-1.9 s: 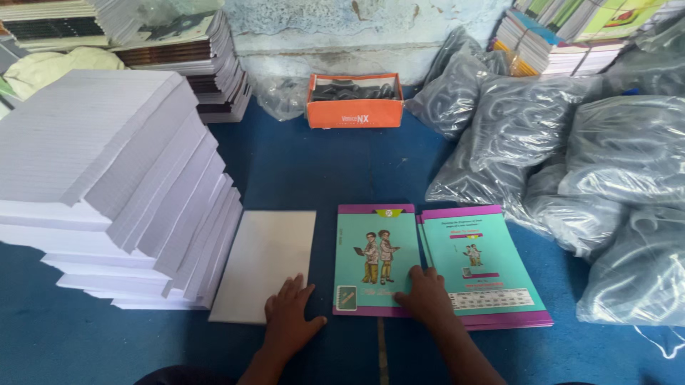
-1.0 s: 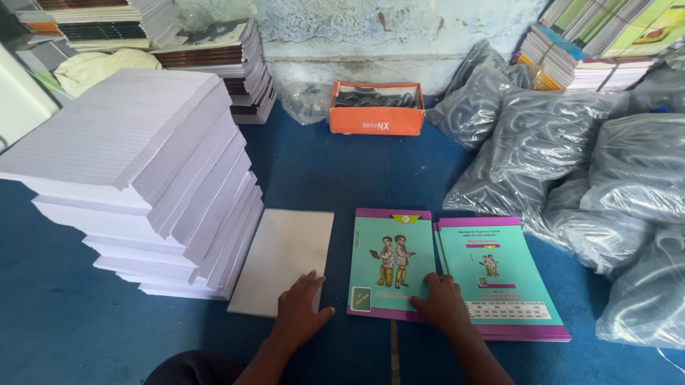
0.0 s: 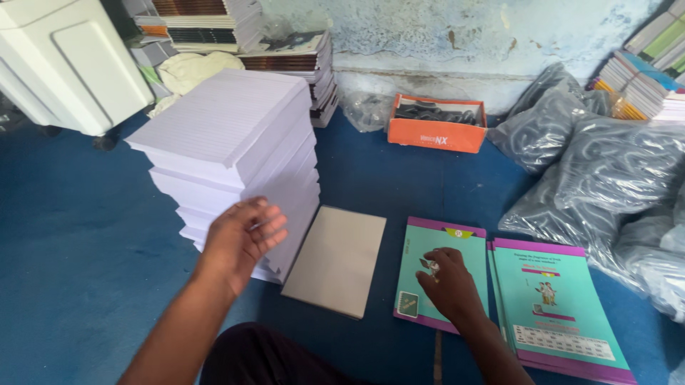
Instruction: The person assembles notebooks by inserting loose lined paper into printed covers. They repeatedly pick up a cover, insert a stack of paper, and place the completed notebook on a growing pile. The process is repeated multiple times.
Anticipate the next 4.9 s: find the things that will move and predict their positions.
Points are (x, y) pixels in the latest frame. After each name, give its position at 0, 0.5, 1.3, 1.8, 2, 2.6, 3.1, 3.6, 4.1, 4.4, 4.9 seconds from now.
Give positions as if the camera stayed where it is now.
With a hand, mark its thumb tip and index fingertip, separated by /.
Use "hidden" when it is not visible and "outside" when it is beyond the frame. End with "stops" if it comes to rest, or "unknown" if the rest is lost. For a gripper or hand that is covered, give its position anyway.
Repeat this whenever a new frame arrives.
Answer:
bundle of lined paper: (223, 118) (223, 118) (230, 101) (229, 99) (222, 90) (207, 62) (335, 105) (411, 190) (419, 244) (420, 261) (416, 282)
left hand: (257, 206)/(267, 203) (200, 157)/(210, 169) (167, 103)/(185, 128) (196, 120)/(208, 122) (187, 111)/(196, 113) (171, 80)/(185, 82) (267, 124)/(273, 121) (346, 200)/(347, 185) (362, 242)/(357, 226) (371, 259)/(366, 245) (372, 274)/(367, 266)
right hand: (419, 274)/(428, 259) (369, 241)/(375, 224) (355, 233)/(360, 213) (360, 233)/(365, 213) (365, 231)/(369, 211) (368, 228)/(372, 208) (452, 170)/(421, 182) (523, 178)/(472, 204) (480, 241)/(475, 245) (477, 261)/(478, 260) (467, 281)/(470, 283)

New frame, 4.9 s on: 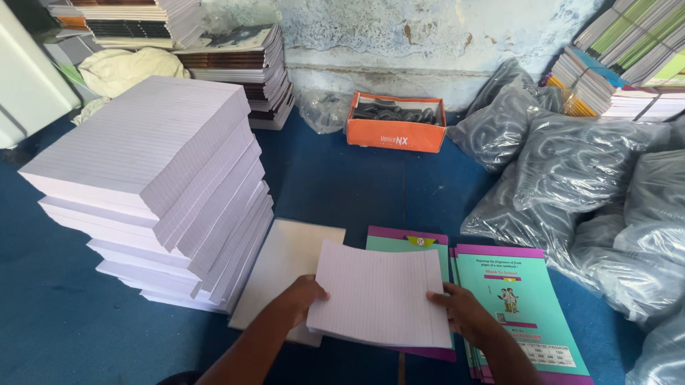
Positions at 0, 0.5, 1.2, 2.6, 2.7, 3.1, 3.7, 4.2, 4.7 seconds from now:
bundle of lined paper: (380, 293) (384, 295) (370, 278) (333, 259) (327, 256) (321, 255) (321, 258) (324, 258) (348, 264)
teal front cover with two students: (407, 242) (407, 242) (407, 242) (407, 242) (407, 242) (407, 242) (406, 290) (447, 253) (428, 242)
left hand: (329, 293)/(325, 283) (332, 295)/(321, 286) (309, 292)/(315, 293) (300, 289)/(307, 284) (297, 287)/(303, 283) (297, 287)/(301, 282) (299, 289)/(304, 288) (305, 289)/(308, 287) (342, 296)/(342, 288)
right hand: (429, 292)/(433, 292) (424, 299)/(432, 299) (415, 266)/(422, 253) (439, 279)/(453, 308) (434, 289)/(454, 316) (424, 312)/(454, 320) (428, 310)/(458, 305) (475, 275)/(481, 274) (461, 266)/(459, 267)

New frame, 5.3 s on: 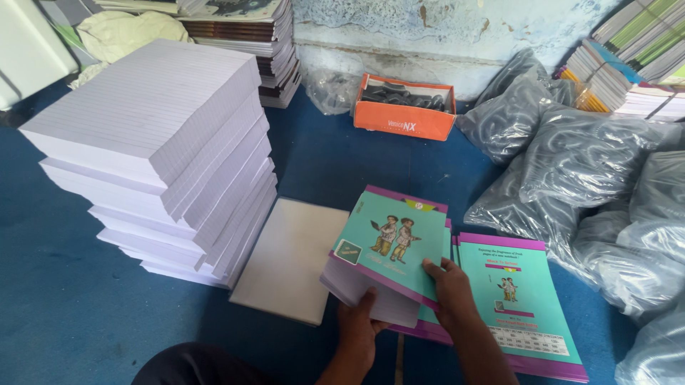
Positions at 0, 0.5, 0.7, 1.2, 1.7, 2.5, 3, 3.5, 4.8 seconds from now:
bundle of lined paper: (353, 287) (348, 300) (349, 303) (351, 308) (355, 307) (369, 310) (382, 324) (379, 327) (386, 305)
teal front cover with two students: (394, 241) (393, 260) (391, 262) (389, 264) (385, 265) (389, 262) (395, 262) (393, 255) (372, 241)
left hand: (372, 289)/(367, 286) (376, 299)/(372, 293) (378, 303)/(369, 295) (379, 304)/(370, 297) (377, 305)/(374, 297) (355, 292)/(360, 289) (340, 254)/(360, 278) (367, 264)/(363, 253) (348, 260)/(348, 245)
right hand: (428, 260)/(428, 260) (419, 278)/(438, 281) (416, 281)/(436, 280) (413, 284)/(432, 292) (412, 286)/(415, 303) (419, 284)/(421, 283) (430, 282)/(434, 272) (429, 275)/(433, 261) (472, 295)/(487, 296)

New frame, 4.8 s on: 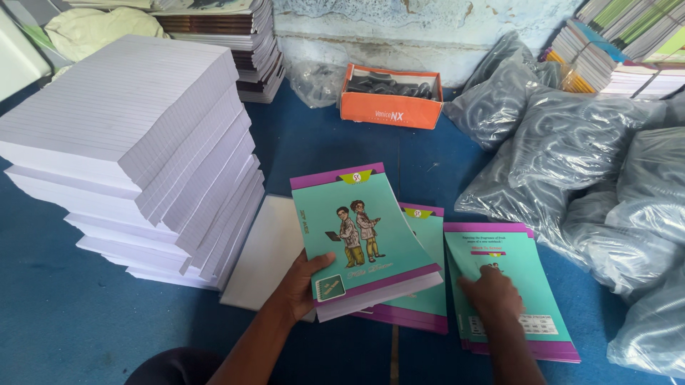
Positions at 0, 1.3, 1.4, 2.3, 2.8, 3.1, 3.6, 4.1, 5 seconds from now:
bundle of lined paper: (375, 298) (371, 305) (376, 307) (399, 324) (392, 339) (387, 340) (393, 338) stops
teal front cover with two students: (360, 234) (362, 235) (368, 237) (397, 261) (396, 271) (392, 272) (396, 270) stops
teal back cover with printed table: (503, 278) (421, 267) (426, 262) (399, 336) hidden hidden hidden hidden hidden
clear plastic sheet: (268, 251) (268, 251) (268, 251) (268, 251) (268, 251) (268, 251) (268, 251) (268, 251) (294, 244)
left hand: (335, 255)/(335, 239) (334, 255)/(338, 241) (342, 257)/(343, 242) (372, 270)/(364, 259) (374, 277)/(366, 272) (363, 274)/(353, 284) (331, 275)/(306, 259) (311, 260)/(308, 265) (299, 235)/(294, 243)
right hand: (461, 283)/(476, 283) (450, 264)/(450, 259) (452, 256)/(441, 263) (426, 274)/(433, 274) (428, 276)/(436, 267) (426, 278)/(435, 269) (429, 274)/(435, 265) stops

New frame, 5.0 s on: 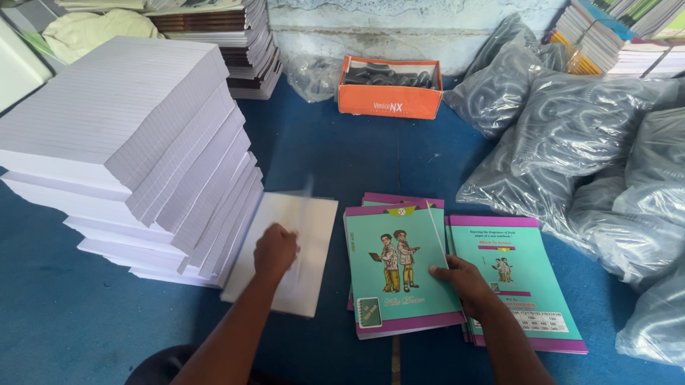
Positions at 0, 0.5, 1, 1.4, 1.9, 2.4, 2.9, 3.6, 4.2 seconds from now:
bundle of lined paper: (396, 334) (392, 335) hidden hidden hidden hidden (402, 327) (409, 317) (436, 295)
teal front cover with two students: (398, 264) (397, 265) (396, 268) (400, 267) (397, 266) (396, 266) (397, 262) (400, 259) (406, 250)
clear plastic sheet: (287, 244) (276, 238) (369, 260) (380, 260) (391, 266) (398, 264) (400, 261) (404, 257) (409, 250)
left hand: (297, 233)/(292, 242) (290, 203)/(287, 183) (406, 243)/(408, 218) (431, 243)/(417, 227) (360, 268)/(329, 255) (372, 276)/(349, 248) (365, 272)/(335, 265) (366, 288)/(371, 296) (396, 289)/(393, 283)
right hand: (432, 269)/(438, 261) (431, 270)/(438, 262) (430, 269)/(435, 261) (431, 268)/(432, 259) (431, 270)/(436, 261) (428, 269)/(440, 261) (431, 267)/(444, 257) (435, 266)/(439, 260) (492, 241)/(445, 252)

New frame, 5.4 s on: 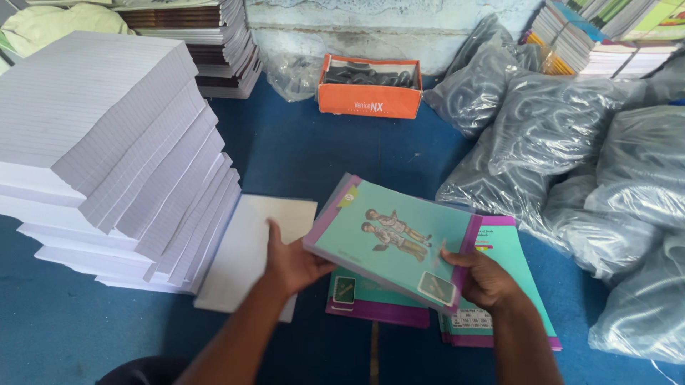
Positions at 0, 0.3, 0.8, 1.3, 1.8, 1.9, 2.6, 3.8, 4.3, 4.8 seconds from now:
bundle of lined paper: hidden hidden (392, 191) (390, 215) (392, 205) (392, 207) (392, 209) (379, 207) (369, 212) (361, 207)
left hand: (270, 215)/(330, 226) (320, 222)/(329, 229) (327, 241)/(329, 229) (324, 248)/(316, 216) (327, 235)/(324, 217) (327, 235)/(324, 217) (335, 234)/(330, 221) (339, 236)/(329, 219) (337, 234)/(333, 224) (336, 230)/(333, 221)
right hand: (445, 250)/(438, 243) (442, 245)/(440, 240) (433, 240)/(432, 232) (447, 243)/(444, 228) (447, 237)/(445, 225) (446, 237)/(442, 228) (445, 238)/(443, 229) (403, 211)/(441, 192) (393, 216)/(427, 205) (380, 225)/(379, 204)

